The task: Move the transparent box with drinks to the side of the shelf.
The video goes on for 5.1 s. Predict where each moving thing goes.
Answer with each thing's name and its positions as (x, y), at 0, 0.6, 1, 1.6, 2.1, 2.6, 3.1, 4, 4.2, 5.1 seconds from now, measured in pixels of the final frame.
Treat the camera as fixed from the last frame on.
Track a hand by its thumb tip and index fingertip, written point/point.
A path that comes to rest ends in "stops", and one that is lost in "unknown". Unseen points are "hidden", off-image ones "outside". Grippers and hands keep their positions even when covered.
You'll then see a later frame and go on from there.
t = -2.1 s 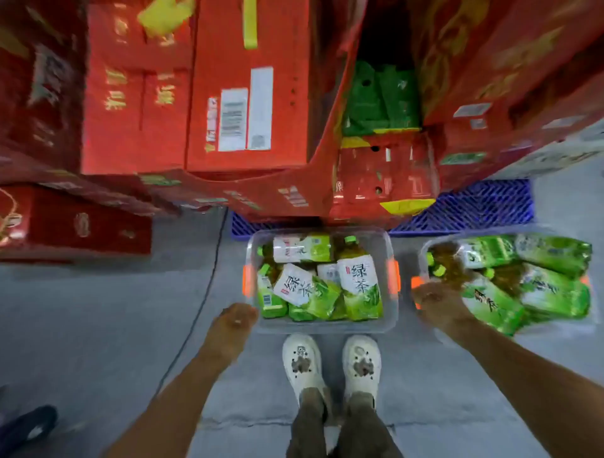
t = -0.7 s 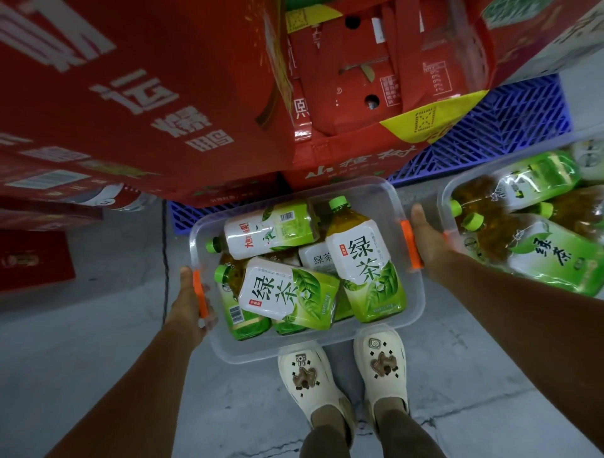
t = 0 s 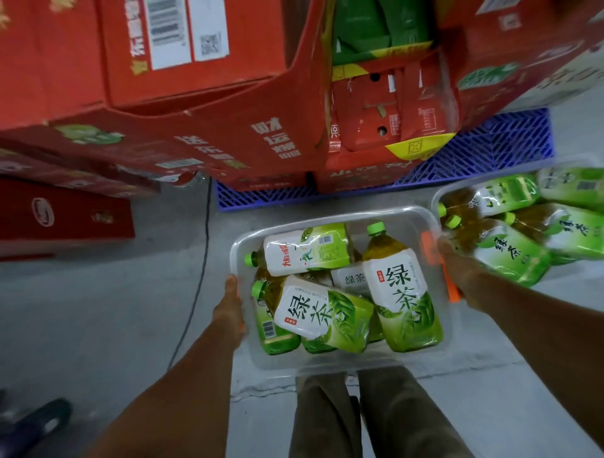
clear box of white-label green tea bottles: (340, 291) outside outside hidden hidden hidden outside outside outside hidden
green tea bottle with white label and green cap: (316, 312) outside outside outside hidden outside outside outside outside hidden
green tea bottle with white label and green cap: (400, 289) (543, 426) outside hidden hidden outside outside outside outside hidden
left hand: (233, 273)/(246, 295) outside outside unknown
right hand: (433, 231)/(428, 254) outside unknown

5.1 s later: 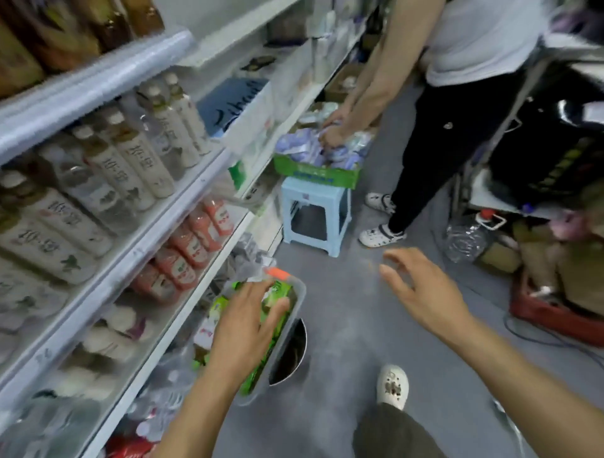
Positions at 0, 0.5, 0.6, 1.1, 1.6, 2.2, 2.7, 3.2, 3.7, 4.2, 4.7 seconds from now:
left hand: (285, 298)/(277, 283) outside outside unknown
right hand: (382, 268)/(382, 257) outside outside unknown

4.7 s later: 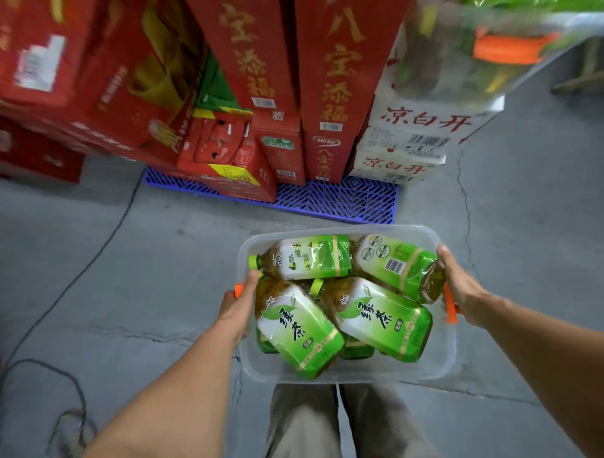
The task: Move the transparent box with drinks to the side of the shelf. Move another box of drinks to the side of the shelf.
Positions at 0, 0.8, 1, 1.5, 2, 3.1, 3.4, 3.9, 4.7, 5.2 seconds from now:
clear box of green-label tea bottles with lime caps: (346, 302) outside outside outside outside outside outside outside outside outside
left hand: (251, 268)/(244, 290) outside outside outside outside outside outside outside outside unknown
right hand: (442, 244)/(428, 274) (279, 312)/(334, 309) (162, 437)/(257, 350) outside outside outside outside outside outside unknown

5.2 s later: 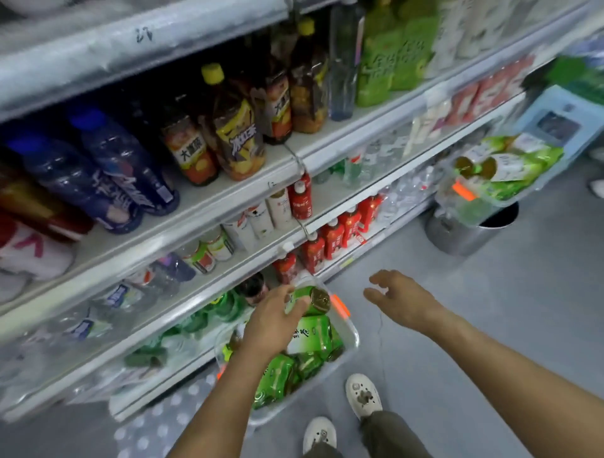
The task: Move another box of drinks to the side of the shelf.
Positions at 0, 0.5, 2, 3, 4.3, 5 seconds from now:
left hand: (305, 296)/(294, 286) outside/(595, 302) unknown
right hand: (363, 288)/(369, 277) outside unknown

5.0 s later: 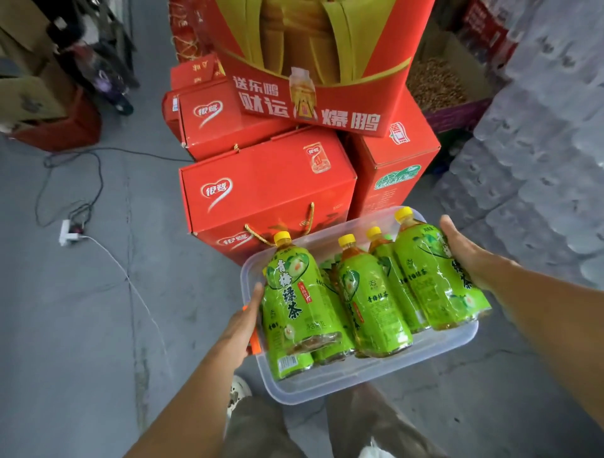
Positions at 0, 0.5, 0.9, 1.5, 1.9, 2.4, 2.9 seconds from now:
clear box of yellow-capped plum tea bottles: (359, 302) (358, 314) (318, 353) (105, 389) outside outside outside
left hand: (264, 281)/(270, 313) (258, 288)/(263, 311) (211, 331)/(229, 348) outside/(22, 423) outside outside outside
right hand: (440, 215)/(426, 250) (447, 242)/(441, 273) (407, 270)/(415, 300) (140, 283)/(210, 299) outside/(41, 279) outside outside

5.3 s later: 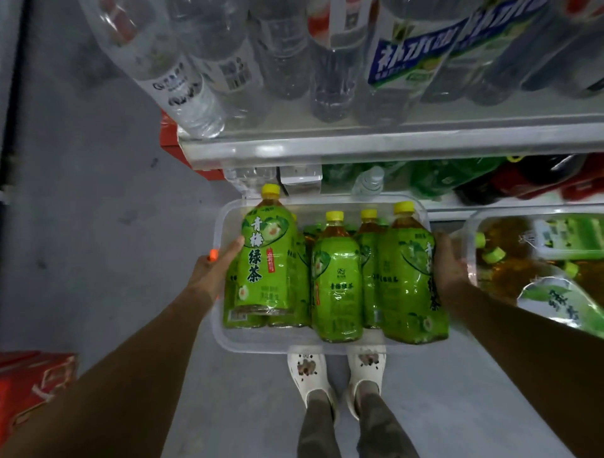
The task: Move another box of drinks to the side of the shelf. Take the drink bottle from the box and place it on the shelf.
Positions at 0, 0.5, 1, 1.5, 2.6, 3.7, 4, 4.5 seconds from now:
left hand: (240, 238)/(248, 262) (242, 238)/(219, 227) (353, 284)/(330, 228) unknown
right hand: (440, 224)/(424, 245) (447, 236)/(433, 254) (453, 295)/(451, 270) unknown

